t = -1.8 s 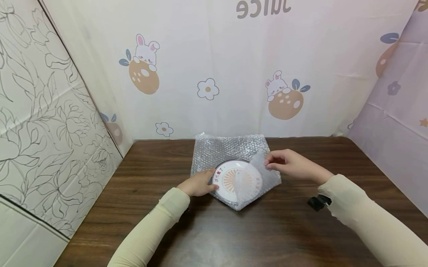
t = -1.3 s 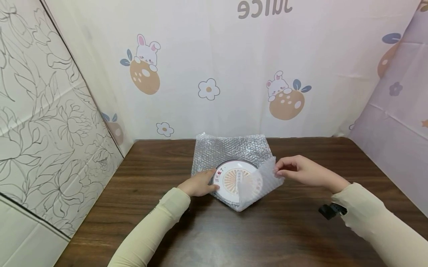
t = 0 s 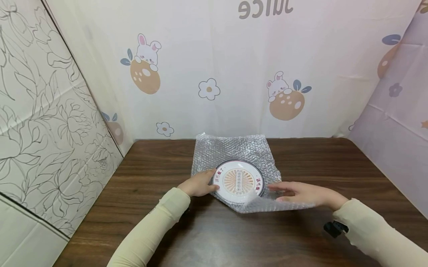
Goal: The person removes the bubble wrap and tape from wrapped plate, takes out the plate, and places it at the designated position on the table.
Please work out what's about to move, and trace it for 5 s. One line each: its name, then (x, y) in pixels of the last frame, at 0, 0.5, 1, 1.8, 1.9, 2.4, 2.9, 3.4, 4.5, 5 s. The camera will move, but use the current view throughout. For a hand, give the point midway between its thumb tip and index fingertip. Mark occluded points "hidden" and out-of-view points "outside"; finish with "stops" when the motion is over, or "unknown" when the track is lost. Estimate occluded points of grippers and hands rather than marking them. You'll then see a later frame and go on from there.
right hand: (280, 194) (278, 205) (278, 208) (275, 186) (273, 183) (270, 184) stops

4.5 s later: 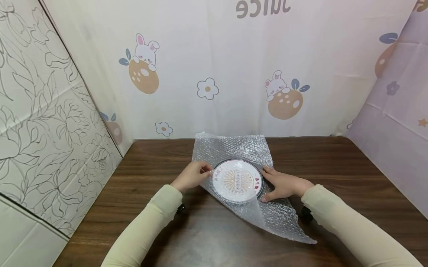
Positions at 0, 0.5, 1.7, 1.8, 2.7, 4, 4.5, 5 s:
clear bubble wrap sheet: (240, 183) (240, 184) (240, 187) (239, 187) (238, 193) stops
left hand: (218, 174) (212, 174) (209, 187) (210, 189) (215, 199) (219, 187) (220, 188) unknown

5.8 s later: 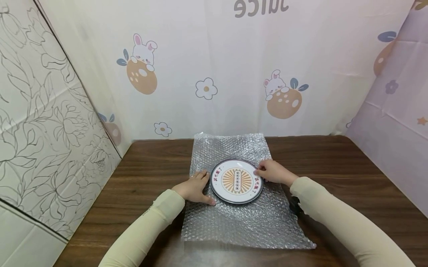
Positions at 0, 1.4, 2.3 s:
white plate with orange sunburst pattern: (237, 181) (243, 172) (276, 158)
right hand: (264, 175) (270, 164) (303, 151)

